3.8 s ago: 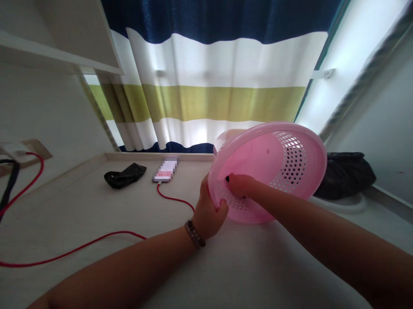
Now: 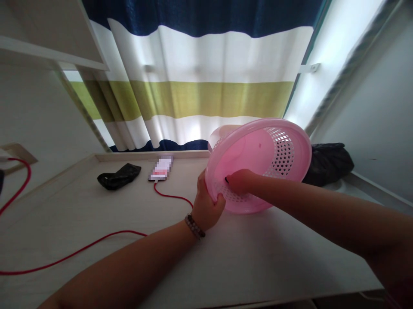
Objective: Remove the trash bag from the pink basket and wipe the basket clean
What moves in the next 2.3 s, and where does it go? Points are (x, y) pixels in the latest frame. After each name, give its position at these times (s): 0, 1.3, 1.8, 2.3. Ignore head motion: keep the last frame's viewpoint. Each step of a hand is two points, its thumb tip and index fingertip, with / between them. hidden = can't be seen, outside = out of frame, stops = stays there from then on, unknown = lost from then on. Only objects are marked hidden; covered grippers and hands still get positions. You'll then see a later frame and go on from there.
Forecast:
small black wiping cloth: (226, 179) (226, 175) (226, 168) (225, 165)
right hand: (234, 192)/(230, 185) (232, 182)/(230, 181) (232, 177)/(228, 176) (229, 167)/(226, 168)

